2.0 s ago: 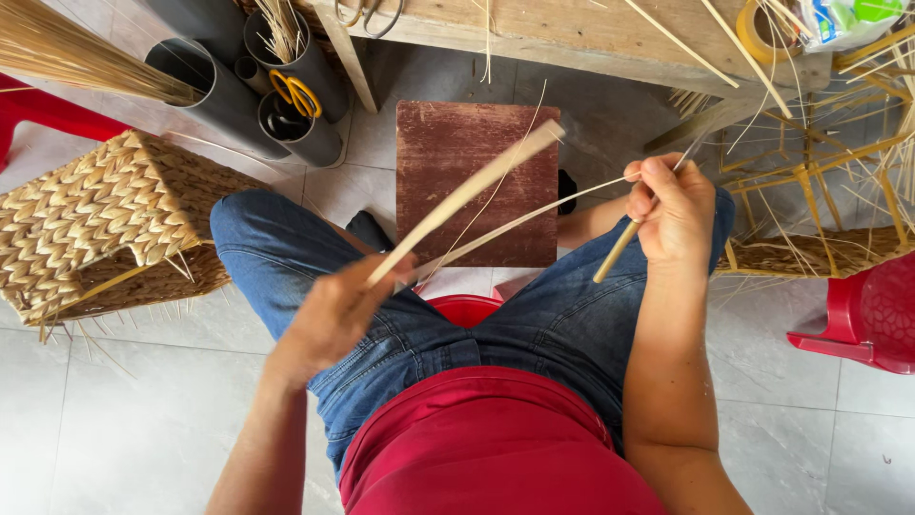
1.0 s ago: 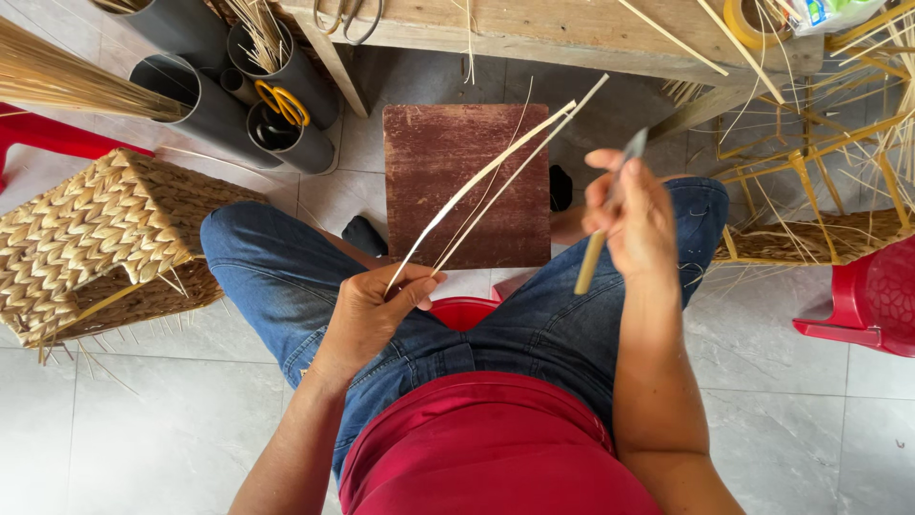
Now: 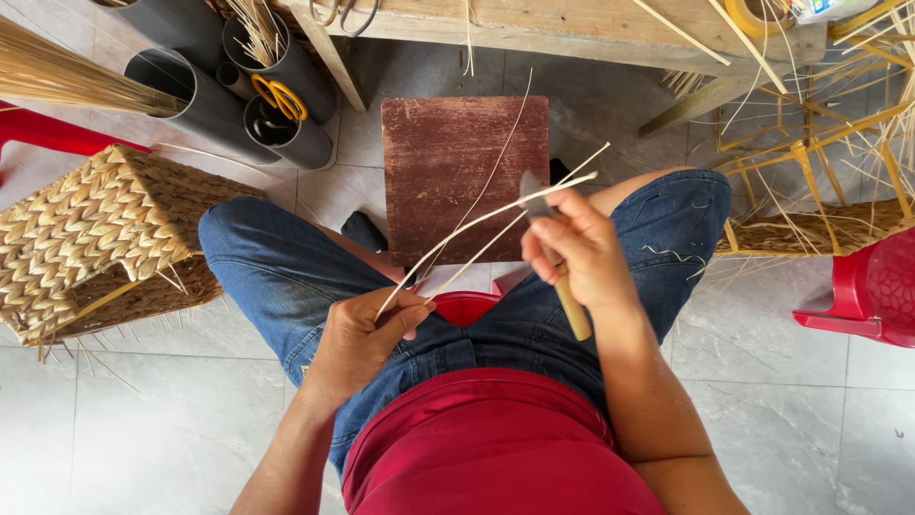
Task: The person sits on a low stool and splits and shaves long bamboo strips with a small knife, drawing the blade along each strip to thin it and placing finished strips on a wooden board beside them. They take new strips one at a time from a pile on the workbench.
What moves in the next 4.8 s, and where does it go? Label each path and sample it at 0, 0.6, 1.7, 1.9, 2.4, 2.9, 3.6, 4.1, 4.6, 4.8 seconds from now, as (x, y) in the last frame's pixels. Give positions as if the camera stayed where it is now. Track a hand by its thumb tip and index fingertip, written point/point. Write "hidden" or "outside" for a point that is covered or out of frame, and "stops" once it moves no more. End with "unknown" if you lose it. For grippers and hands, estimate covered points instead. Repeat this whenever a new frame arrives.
small knife with wooden handle: (553, 255) (520, 290) (508, 287) (531, 261) (581, 246) (514, 272) (514, 308) (497, 275) (529, 261) (496, 289)
thin bamboo strip: (503, 232) (503, 209) (515, 195) (504, 215) (494, 180) (514, 183) (411, 166) (339, 166) (454, 249) (432, 264)
wider bamboo strip: (472, 223) (483, 216) (522, 209) (527, 218) (443, 157) (492, 167) (359, 176) (368, 163) (438, 152) (402, 156)
left hand: (425, 311)/(430, 310) (421, 297)/(419, 290) (445, 283)/(440, 281) (442, 293)/(437, 293) (429, 281)/(427, 282) (451, 283)/(448, 282) (418, 209)/(423, 199) (433, 191)/(438, 186) (434, 270)/(443, 272) (428, 268)/(436, 282)
right hand: (542, 223)/(529, 206) (503, 262)/(487, 221) (484, 258)/(470, 235) (513, 229)/(502, 208) (571, 206)/(565, 167) (490, 244)/(476, 223) (497, 278)/(467, 267) (500, 234)/(481, 192) (509, 230)/(488, 198) (474, 261)/(455, 230)

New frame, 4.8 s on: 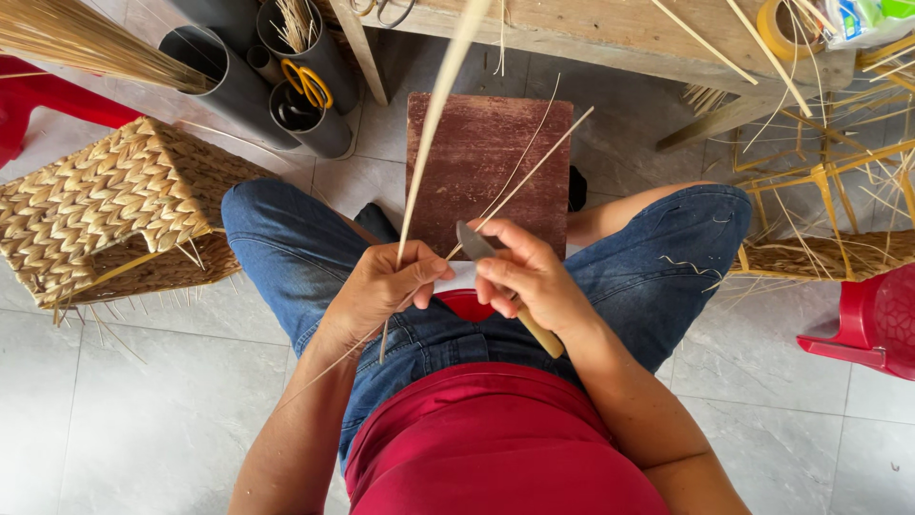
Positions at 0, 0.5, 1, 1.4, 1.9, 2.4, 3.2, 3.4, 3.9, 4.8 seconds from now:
small knife with wooden handle: (508, 289) (536, 249) (546, 243) (568, 222) (534, 210) (522, 259) (580, 234) (627, 227) (591, 244) (596, 234)
thin bamboo strip: (446, 259) (422, 270) (438, 239) (541, 201) (499, 190) (515, 170) stops
wider bamboo strip: (425, 150) (354, 169) (404, 168) (424, 173) (433, 164) (497, 215) (490, 242) (436, 185) (593, 170) (539, 203)
left hand: (441, 263)/(448, 277) (408, 274)/(414, 288) (434, 244)/(442, 254) (430, 216)/(445, 217) (414, 225)/(431, 214) (456, 254)/(461, 234) (391, 315)/(403, 317) (375, 298)/(392, 294) (431, 286)/(441, 287) (382, 324)/(390, 326)
right hand: (488, 260)/(471, 228) (523, 214)/(513, 191) (542, 208)/(533, 196) (552, 179)/(551, 185) (511, 164)/(505, 168) (501, 229)/(485, 199) (578, 199)/(570, 165) (629, 179)/(625, 136) (573, 209)/(561, 166) (586, 198)/(577, 160)

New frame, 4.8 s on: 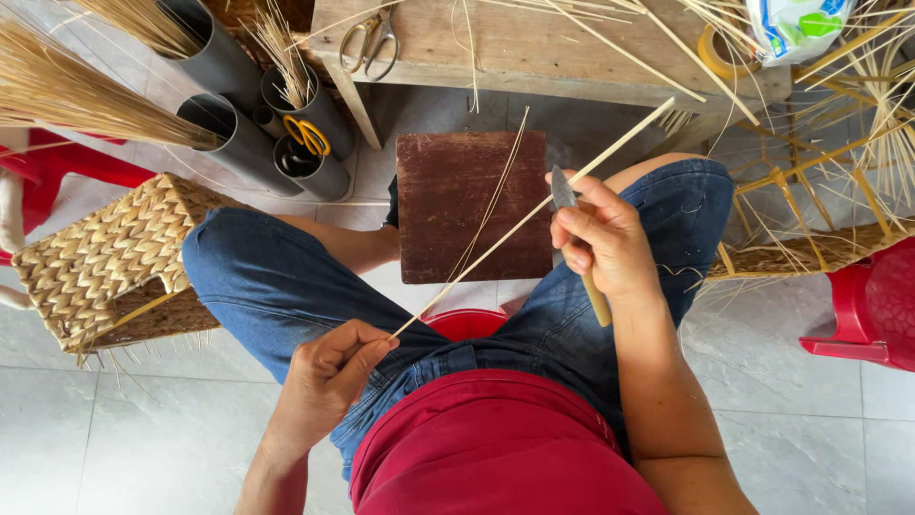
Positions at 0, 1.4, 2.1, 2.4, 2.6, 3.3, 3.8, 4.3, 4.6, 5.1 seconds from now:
small knife with wooden handle: (579, 246) (506, 304) (561, 256) (514, 292) (550, 269) (546, 283) (526, 297) (551, 270) (586, 247) (539, 292)
wider bamboo strip: (522, 222) (419, 225) (534, 218) (534, 213) (519, 229) (505, 244) (508, 241) (503, 246) (490, 265) (491, 262)
left hand: (384, 347)/(392, 349) (424, 219)/(441, 208) (476, 271)/(493, 261) (441, 295)/(453, 297) (422, 310)/(427, 310) (415, 316)/(426, 312) (429, 317)/(439, 301) (418, 334)/(432, 329) (399, 337)/(411, 335) (404, 344)/(417, 341)
right hand: (565, 214)/(553, 180) (499, 266)/(468, 236) (548, 231)/(536, 186) (498, 269)/(483, 237) (534, 245)/(519, 220) (532, 262)/(516, 228) (504, 282)/(484, 249) (534, 240)/(521, 213) (581, 207)/(571, 181) (516, 272)/(500, 238)

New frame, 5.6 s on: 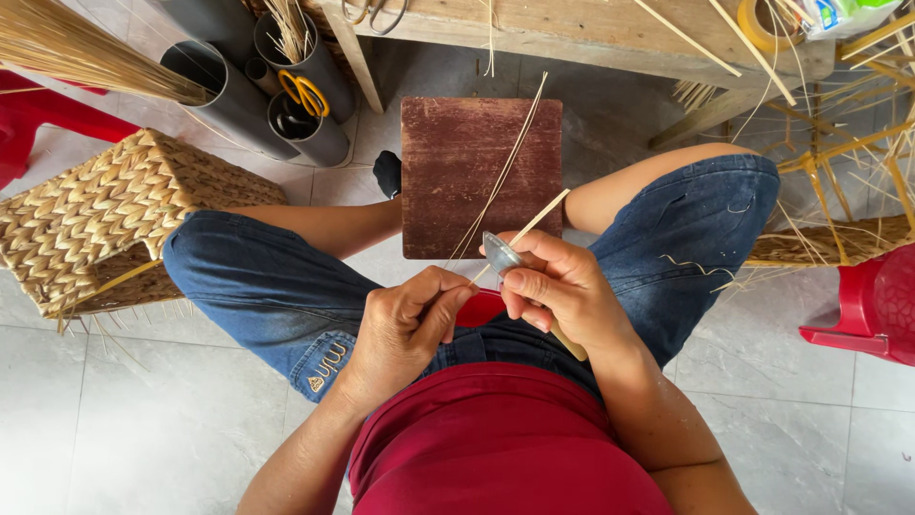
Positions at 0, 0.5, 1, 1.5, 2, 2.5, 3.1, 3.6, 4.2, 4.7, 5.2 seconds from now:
small knife with wooden handle: (532, 295) (563, 284) (568, 262) (523, 323) (533, 278) (549, 269) (545, 290) (543, 300) (536, 323) stops
wider bamboo strip: (500, 252) (472, 253) (516, 232) (259, 196) (460, 236) (501, 236) (519, 238) (530, 236) (543, 250) (544, 273) (544, 265)
left hand: (466, 293)/(472, 294) (439, 292)/(449, 299) (440, 309)/(453, 309) (304, 210)/(302, 204) (478, 307)/(487, 294) (437, 296)/(446, 299) (449, 289)/(470, 286) (483, 273)/(496, 284) (490, 287)/(495, 305) (491, 305)/(502, 325) (496, 304)/(505, 321)
right hand: (513, 275)/(493, 243) (559, 246)/(543, 201) (551, 231)/(532, 194) (502, 300)/(472, 270) (517, 244)/(498, 214) (535, 236)/(520, 210) (528, 267)/(508, 229) (527, 282)/(508, 239) (519, 312)/(502, 270) (527, 323)/(509, 285) (527, 318)/(511, 284)

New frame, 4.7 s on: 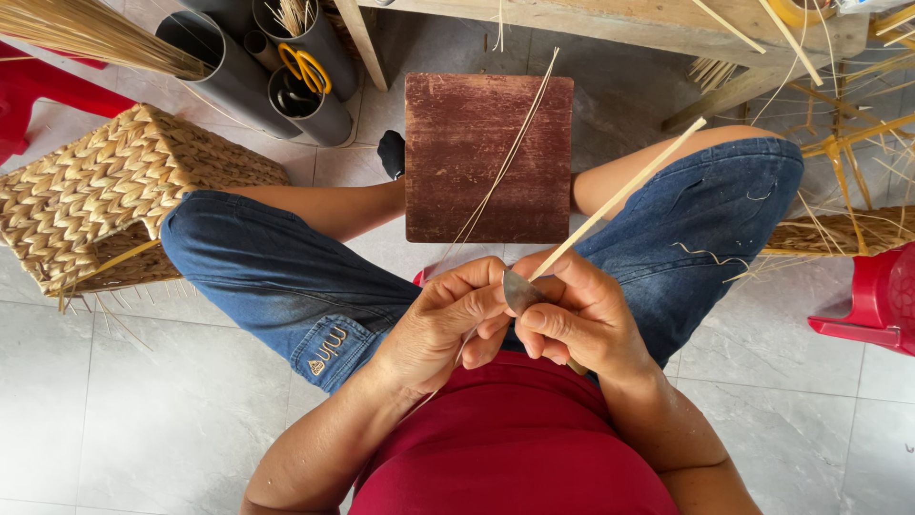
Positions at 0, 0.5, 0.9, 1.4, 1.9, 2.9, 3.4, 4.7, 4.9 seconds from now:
wider bamboo strip: (550, 259) (550, 251) (535, 240) (546, 250) (542, 248) (545, 261) (547, 265) (547, 254) (555, 260)
left hand: (495, 291)/(506, 312) (501, 290)/(509, 308) (488, 285)/(499, 302) (496, 289)/(507, 307) (495, 277)/(508, 280) (492, 277)/(506, 288) (501, 288)/(509, 299) (505, 278)/(523, 279) (510, 282)/(530, 279)
right hand: (532, 309)/(514, 271) (531, 305)/(516, 270) (539, 310)/(517, 254) (534, 300)/(520, 255) (524, 310)/(507, 256) (527, 310)/(517, 268) (528, 310)/(520, 274) (525, 303)/(553, 262) (525, 298)/(546, 268)

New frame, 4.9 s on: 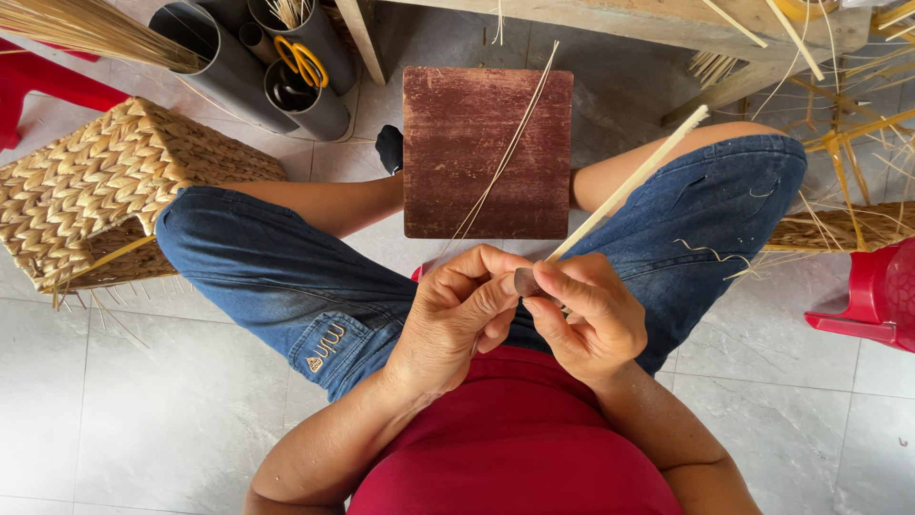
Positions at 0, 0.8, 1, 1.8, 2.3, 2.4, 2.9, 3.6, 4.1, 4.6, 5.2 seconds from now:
small knife with wooden handle: (543, 296) (582, 309) (557, 315) (549, 298) (576, 311) (562, 313) (553, 287) (550, 289) (544, 280) (684, 240) (565, 310)
wider bamboo strip: (555, 256) (538, 246) (539, 251) (542, 250) (541, 252) (537, 249) (548, 239) (550, 244) (547, 247) (497, 249) (517, 246)
left hand: (509, 278)/(529, 275) (488, 265)/(503, 265) (496, 266)/(511, 266) (506, 276)/(515, 292) (503, 281)/(511, 293) (499, 272)/(511, 274) (495, 265)/(522, 257) (498, 274)/(529, 260) (502, 274)/(527, 257) (471, 267)/(495, 252) (481, 260)/(490, 256)
right hand: (524, 294)/(546, 265) (589, 281)/(594, 213) (537, 302)/(535, 235) (533, 297)/(531, 251) (567, 298)/(576, 224) (545, 315)/(564, 239) (531, 291)/(542, 247) (527, 298)/(540, 261) (525, 285)/(542, 257) (718, 189)/(720, 172) (561, 296)/(535, 234)

